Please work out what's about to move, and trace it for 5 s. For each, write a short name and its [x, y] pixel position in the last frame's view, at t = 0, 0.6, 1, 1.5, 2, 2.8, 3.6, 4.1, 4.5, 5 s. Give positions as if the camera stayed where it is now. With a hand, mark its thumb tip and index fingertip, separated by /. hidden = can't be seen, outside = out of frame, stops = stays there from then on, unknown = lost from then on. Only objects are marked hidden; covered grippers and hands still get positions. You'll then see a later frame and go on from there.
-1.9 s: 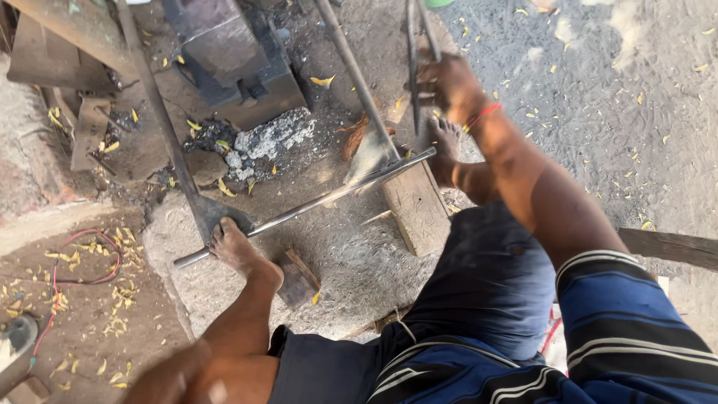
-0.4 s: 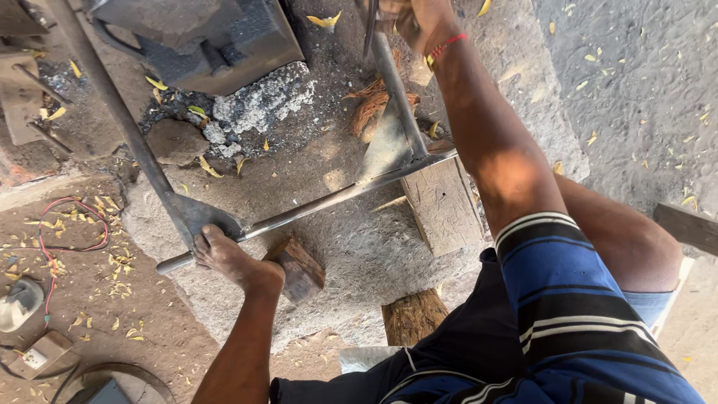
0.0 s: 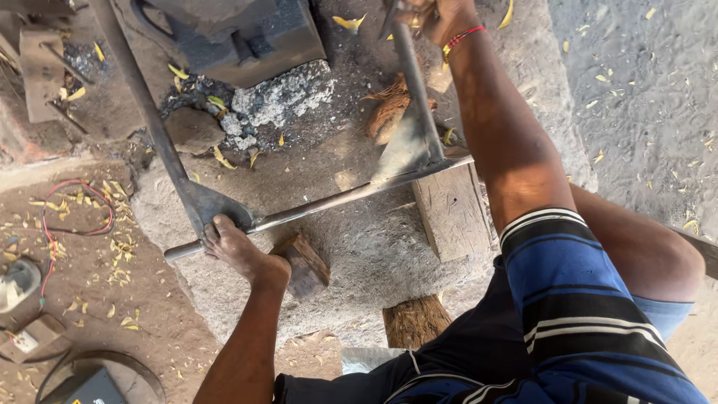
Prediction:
long metal tongs: [429, 21] [532, 32] outside [330, 40] [324, 62] [324, 44] [331, 55] [340, 69] [335, 71] [316, 66]
left hand: [218, 218]/[207, 221] [204, 266]/[191, 263] outside outside outside outside outside [288, 285]/[280, 266] [291, 192]/[280, 178] [308, 129]/[305, 131]

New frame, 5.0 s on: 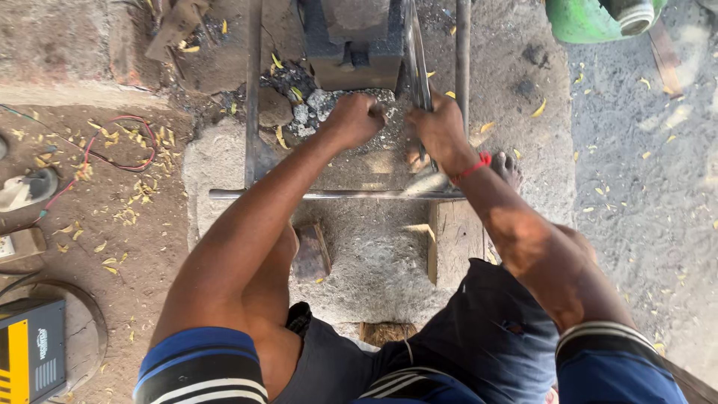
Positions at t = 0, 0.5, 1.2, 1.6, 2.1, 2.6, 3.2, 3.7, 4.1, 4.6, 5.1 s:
long metal tongs: [418, 65] [407, 61] [404, 59] [402, 49] [420, 58] [440, 70] [456, 88] [464, 110] [452, 97] [443, 86] [434, 77]
left hand: [384, 117]/[379, 120] [410, 80]/[398, 110] [415, 77]/[413, 96] [410, 67]/[411, 84] [429, 83]/[429, 100] [451, 98]/[451, 117] [476, 118]/[473, 137] [491, 142]/[479, 162] [474, 127]/[468, 147] [460, 112]/[461, 133] [448, 103]/[451, 123]
right hand: [411, 113]/[411, 101] [397, 107]/[394, 108] [390, 89]/[387, 94] [394, 83]/[388, 87] [414, 97]/[410, 97] [434, 113]/[429, 123] [449, 135]/[447, 146] [459, 162]/[455, 168] [447, 145]/[447, 155] [441, 127]/[438, 142] [427, 121]/[426, 132]

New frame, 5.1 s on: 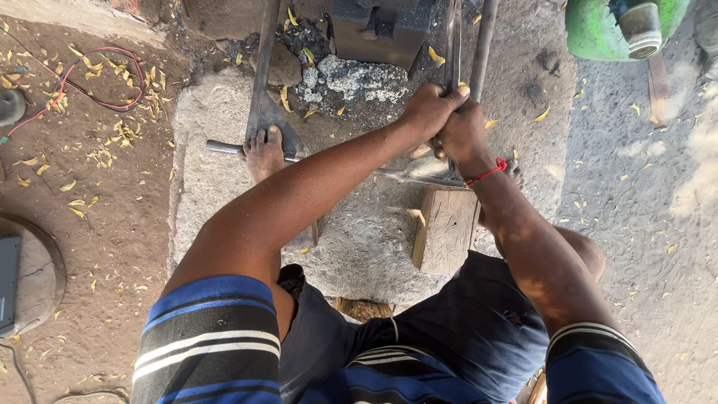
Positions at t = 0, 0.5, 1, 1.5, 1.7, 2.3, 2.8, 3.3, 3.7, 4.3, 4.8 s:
long metal tongs: [453, 58] [443, 45] [451, 46] [461, 66] [464, 66] [469, 73] [469, 79] [473, 83] [477, 92] [474, 73] [457, 42]
left hand: [462, 88]/[460, 110] [449, 69]/[442, 94] [454, 72]/[448, 98] [472, 91]/[463, 116] [475, 94]/[469, 117] [484, 99]/[476, 125] [488, 110]/[480, 135] [491, 114]/[481, 138] [492, 126]/[481, 145] [482, 109]/[469, 131] [461, 83]/[449, 106]
right hand: [437, 104]/[434, 114] [424, 83]/[419, 96] [430, 84]/[423, 95] [444, 110]/[437, 120] [451, 113]/[445, 120] [457, 121]/[451, 130] [461, 127]/[454, 139] [465, 132]/[458, 145] [464, 138]/[455, 147] [444, 120]/[442, 132] [434, 97]/[428, 98]

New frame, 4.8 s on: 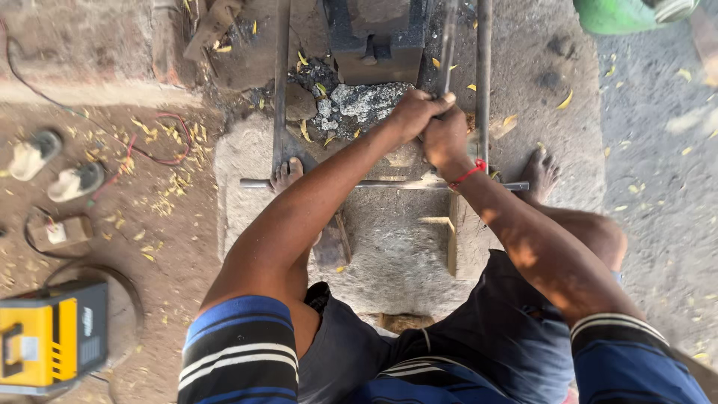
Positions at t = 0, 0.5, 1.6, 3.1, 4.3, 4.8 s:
long metal tongs: [447, 58] [426, 45] [421, 51] [473, 83] [467, 92] [452, 73]
left hand: [455, 95]/[449, 118] [429, 75]/[424, 94] [423, 74]/[421, 94] [491, 104]/[486, 131] [482, 120]/[475, 138] [460, 95]/[451, 117]
right hand: [431, 112]/[426, 113] [405, 92]/[403, 86] [403, 93]/[405, 82] [467, 126]/[462, 135] [458, 138]/[453, 147] [436, 114]/[435, 121]

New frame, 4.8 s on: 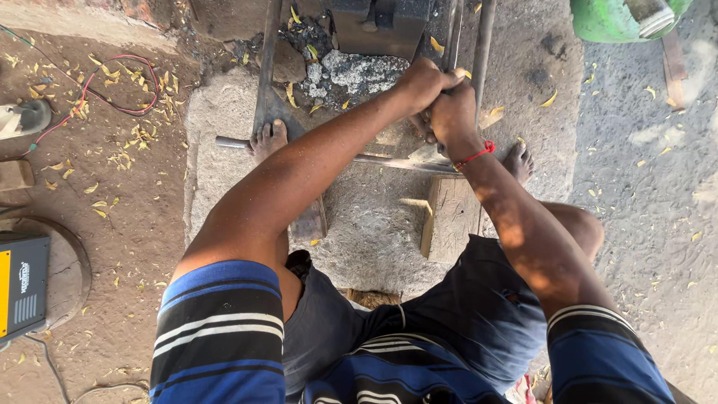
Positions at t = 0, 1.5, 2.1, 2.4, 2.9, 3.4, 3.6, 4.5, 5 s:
long metal tongs: [452, 47] [450, 56] [464, 65] [467, 68] [469, 71] [477, 88] [480, 81] [442, 37] [430, 35]
left hand: [459, 70]/[447, 93] [466, 62]/[457, 88] [482, 77]/[470, 99] [491, 82]/[476, 108] [495, 93]/[482, 120] [496, 124]/[481, 147] [496, 114]/[480, 138] [449, 60]/[440, 86] [438, 62]/[434, 87]
right hand: [432, 90]/[430, 97] [436, 86]/[433, 97] [451, 104]/[452, 115] [457, 107]/[454, 120] [464, 119]/[461, 132] [465, 140]/[460, 149] [464, 129]/[459, 141] [422, 76]/[417, 88] [416, 78]/[414, 85]

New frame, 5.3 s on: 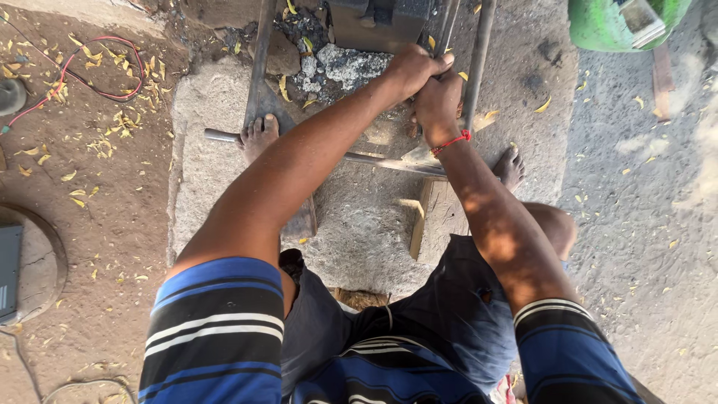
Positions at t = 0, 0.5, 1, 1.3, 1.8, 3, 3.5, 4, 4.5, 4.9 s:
long metal tongs: [445, 34] [453, 42] [473, 66] [475, 77] [484, 92] [439, 35] [438, 37] [452, 47] [459, 54] [466, 61]
left hand: [449, 58]/[440, 80] [456, 65]/[449, 87] [485, 91]/[472, 117] [493, 105]/[480, 126] [506, 128]/[488, 151] [450, 58]/[438, 74] [449, 57]/[436, 76] [462, 69]/[451, 93] [480, 79]/[461, 94] [486, 85]/[467, 106]
right hand: [422, 66]/[414, 80] [429, 75]/[421, 87] [453, 102]/[451, 111] [461, 118]/[456, 130] [471, 143]/[468, 153] [419, 76]/[414, 86] [420, 78]/[418, 90] [437, 90]/[436, 103] [441, 105]/[445, 114] [447, 111]/[450, 119]

